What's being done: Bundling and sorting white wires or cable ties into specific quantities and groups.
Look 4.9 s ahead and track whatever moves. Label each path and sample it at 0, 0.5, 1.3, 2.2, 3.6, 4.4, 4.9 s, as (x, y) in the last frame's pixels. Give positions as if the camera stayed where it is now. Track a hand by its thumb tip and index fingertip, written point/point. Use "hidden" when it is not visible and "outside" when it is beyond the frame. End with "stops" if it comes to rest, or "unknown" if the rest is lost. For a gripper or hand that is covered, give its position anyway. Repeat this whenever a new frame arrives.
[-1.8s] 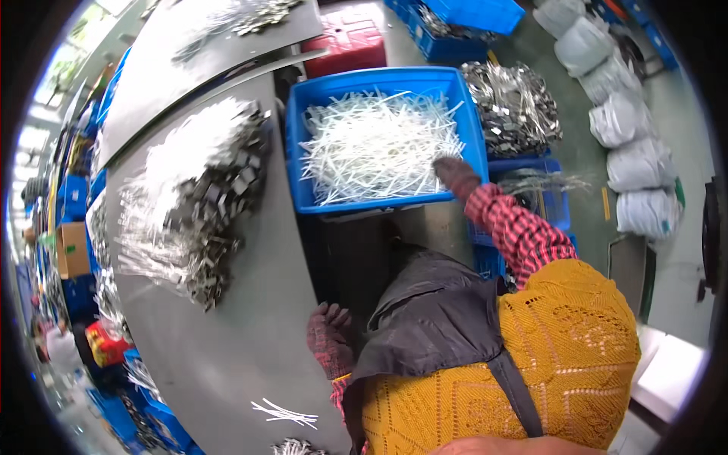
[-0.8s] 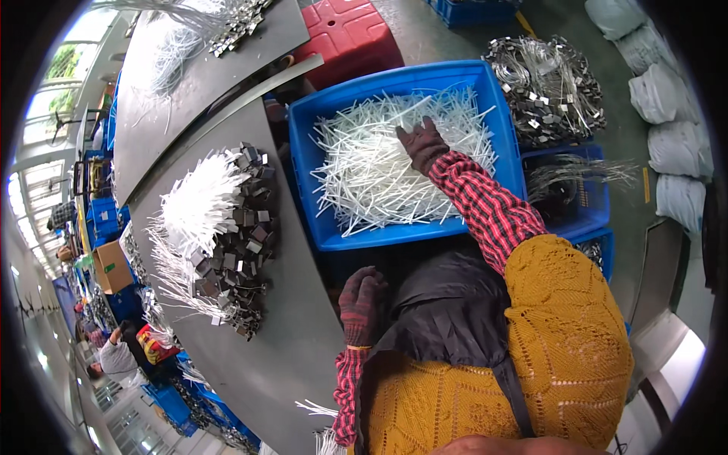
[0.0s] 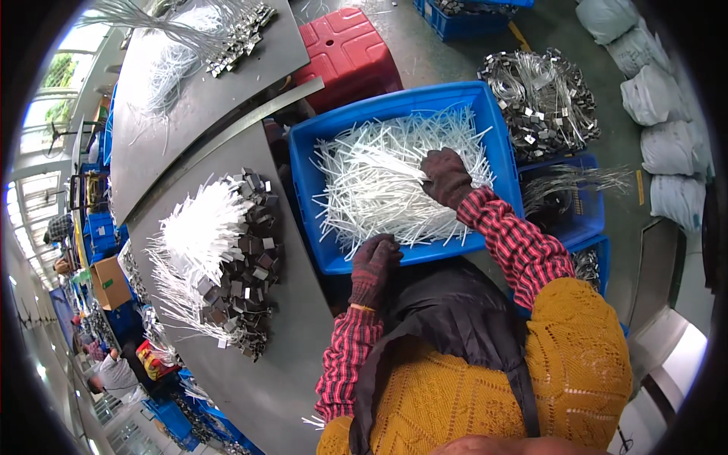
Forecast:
bundle of short white sleeves: (407, 172) (378, 199) (404, 157) (341, 135) (259, 399) (306, 396) (313, 391)
small bunch of white sleeves: hidden hidden hidden (458, 96) (289, 328) hidden hidden
left hand: (388, 243)/(392, 236) (386, 196)/(380, 189) (410, 194)/(407, 195) (363, 154)/(360, 158) (252, 388)/(252, 379) (314, 399)/(310, 381) (313, 397)/(317, 374)
right hand: (422, 186)/(424, 174) (421, 212)/(416, 198) (391, 154)/(389, 151) (455, 65)/(450, 67) (312, 343)/(323, 342) (259, 384)/(263, 379) (261, 395)/(268, 391)

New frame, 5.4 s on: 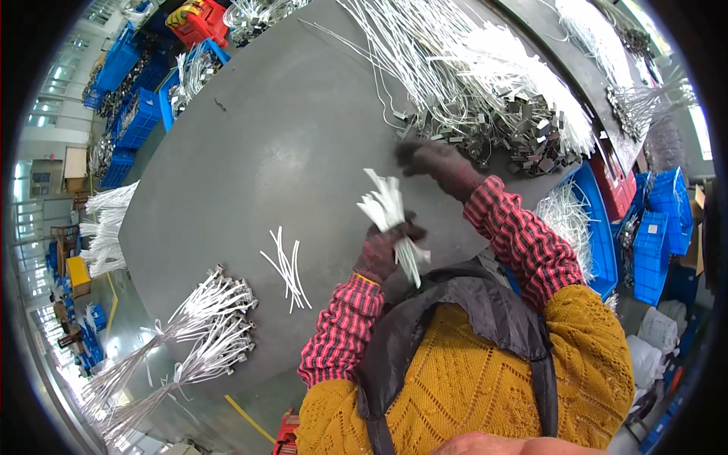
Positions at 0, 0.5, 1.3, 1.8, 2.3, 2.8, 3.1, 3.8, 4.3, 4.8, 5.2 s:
bundle of short white sleeves: (395, 225) (383, 206) (379, 189) (402, 188) (418, 255) (448, 202) (506, 210) (469, 202) (438, 199) (421, 195) (385, 218)
white wire with metal end piece: hidden hidden hidden hidden hidden (536, 169) (549, 193) (537, 266) (495, 232) (406, 159) (398, 153)
left hand: (406, 226)/(410, 217) (406, 214)/(400, 198) (374, 171)/(377, 167) (409, 170)/(421, 162) (441, 278)/(442, 273) (478, 233)/(478, 226) (518, 220)/(521, 225) (489, 200)/(493, 198) (468, 206)/(469, 205) (448, 215)/(447, 216) (418, 220)/(419, 220)
right hand: (417, 158)/(401, 151) (386, 207)/(369, 163) (436, 179)/(417, 162) (466, 164)/(452, 150) (492, 181)/(493, 168) (499, 239)/(503, 223) (522, 279)/(520, 266) (563, 336)/(564, 330) (541, 290)/(541, 277) (455, 218)/(461, 189) (501, 132)/(497, 117)

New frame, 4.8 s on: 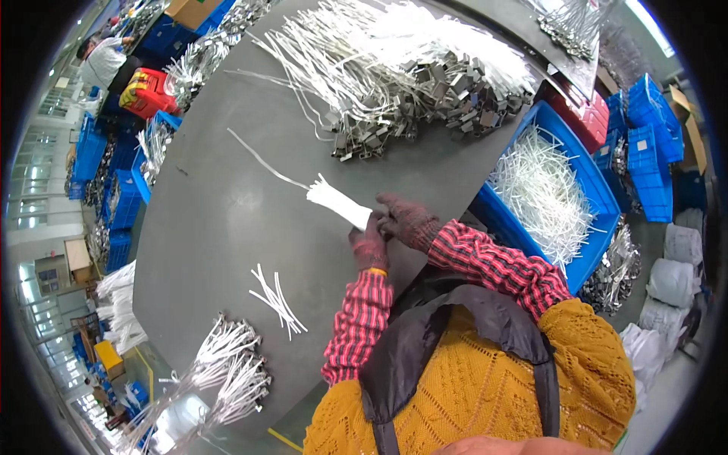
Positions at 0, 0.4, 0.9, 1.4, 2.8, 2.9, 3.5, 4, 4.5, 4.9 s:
bundle of short white sleeves: (344, 207) (316, 238) (365, 178) (343, 195) (307, 234) (315, 229) (353, 196) (325, 204) (339, 203) (305, 229)
white wire with metal end piece: (301, 185) (285, 182) stops
white wire with metal end piece: hidden hidden (407, 174) (463, 229) (299, 159) stops
white wire with metal end piece: hidden hidden hidden hidden (334, 93) (348, 113) (452, 231) (448, 237) (302, 178) (291, 175)
left hand: (374, 217)/(377, 218) (346, 231)/(350, 230) (399, 171)/(404, 174) (362, 180)/(368, 176) (337, 227)/(342, 226) (347, 222)/(351, 219) (375, 182)/(383, 181) (349, 191)/(357, 188) (375, 204)/(375, 205) (335, 225)/(336, 224)
right hand: (384, 217)/(383, 187) (401, 116)/(392, 104) (482, 255)/(480, 250) (559, 293)/(557, 289) (404, 154)/(401, 144) (412, 181)/(409, 173) (549, 283)/(546, 276) (557, 282)/(554, 276) (384, 217)/(381, 193) (410, 134)/(399, 120)

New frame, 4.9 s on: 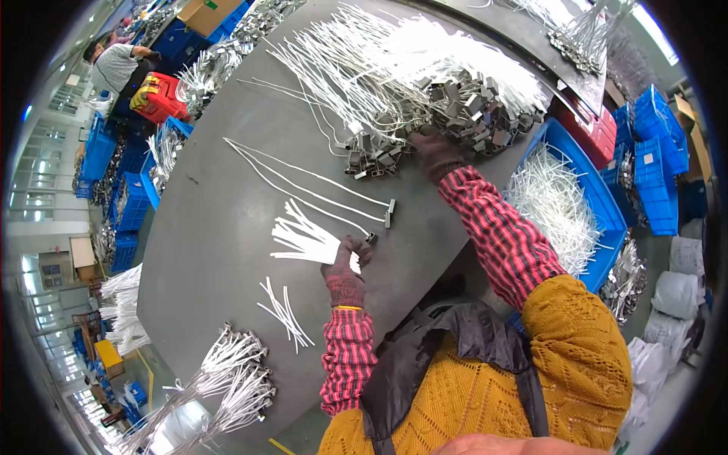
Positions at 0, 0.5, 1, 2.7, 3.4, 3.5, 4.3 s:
bundle of short white sleeves: (317, 245) (362, 197) (357, 210) (390, 192) (373, 203) (371, 203) (329, 231)
white wire with metal end piece: hidden (384, 170) (475, 251) (310, 183) hidden hidden hidden
white wire with metal end piece: hidden hidden hidden (408, 150) (485, 252) (484, 252) (306, 173)
left hand: (348, 242)/(348, 240) (396, 195)/(401, 196) (381, 197)/(387, 194) (415, 202)/(421, 203) (401, 193)/(409, 191) (399, 194)/(408, 192) (361, 229)/(369, 229)
right hand: (424, 152)/(412, 137) (448, 270)/(441, 260) (568, 311)/(566, 305) (431, 247)/(429, 233) (572, 327)/(571, 320) (572, 325)/(570, 318) (394, 218)/(391, 201)

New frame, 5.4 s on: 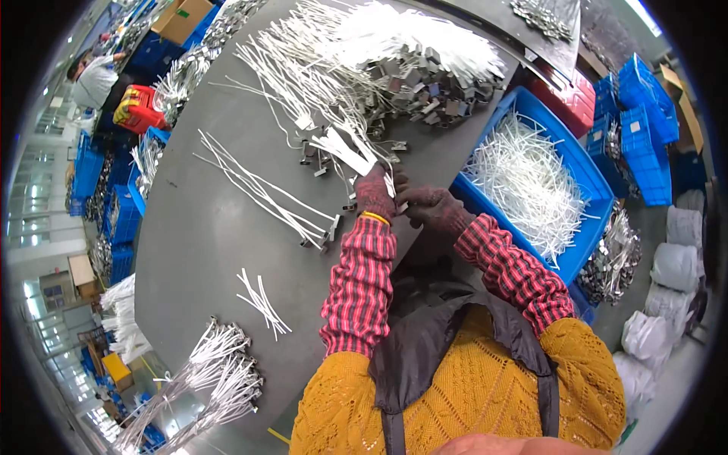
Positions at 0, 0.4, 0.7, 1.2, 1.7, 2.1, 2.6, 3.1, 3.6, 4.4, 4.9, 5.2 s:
bundle of short white sleeves: (356, 157) (331, 156) (348, 172) (323, 195) (324, 211) (271, 236) (365, 188) (360, 193) (340, 196) (279, 227) (277, 231) (283, 230)
white wire with metal end piece: (357, 136) (397, 189) (453, 224) (437, 238) (269, 166) (279, 166) stops
white wire with metal end piece: hidden hidden hidden hidden hidden hidden (367, 150) (465, 243) (447, 242) (232, 212) stops
left hand: (383, 162)/(390, 165) (363, 146)/(374, 146) (369, 160)/(379, 157) (349, 183)/(363, 181) (360, 214)/(368, 213) (297, 232)/(304, 232) (388, 199)/(397, 203) (382, 182)/(393, 181) (368, 189)/(376, 188) (310, 223)/(314, 219) (306, 227)/(310, 217) (310, 229)/(318, 227)
right hand: (403, 214)/(395, 203) (488, 278)/(488, 272) (551, 317)/(552, 310) (546, 300)/(546, 292) (373, 229)/(373, 210) (366, 208)/(369, 184) (403, 260)/(394, 251) (550, 311)/(554, 300) (543, 294)/(544, 283) (333, 240)/(330, 217) (335, 247)/(331, 225) (336, 249)/(327, 223)

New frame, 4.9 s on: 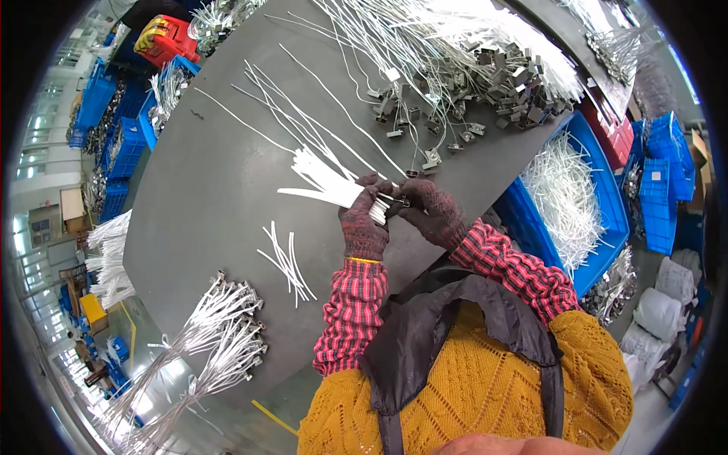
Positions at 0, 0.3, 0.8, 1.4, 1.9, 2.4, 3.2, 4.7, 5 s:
bundle of short white sleeves: (333, 185) (340, 186) (301, 208) (341, 189) (415, 160) (402, 163) (451, 181) (373, 189) (305, 224)
white wire with metal end piece: (293, 152) (293, 146) (313, 143) hidden hidden hidden hidden hidden hidden
white wire with metal end piece: hidden hidden hidden (399, 90) (439, 136) (502, 222) (435, 140) (332, 157) (305, 171)
left hand: (370, 189)/(374, 178) (374, 192)/(379, 192) (331, 206)/(338, 200) (384, 199)/(387, 194) (452, 165)/(457, 168) (427, 153)/(438, 151) (485, 194)/(485, 191) (413, 209)/(407, 205) (338, 221)/(341, 220)
right hand: (400, 216)/(402, 192) (399, 219)/(398, 190) (412, 175)/(406, 163) (416, 191)/(410, 182) (486, 247)/(484, 239) (567, 308)/(565, 301) (518, 245)/(510, 232) (430, 219)/(432, 195) (451, 161)/(447, 148)

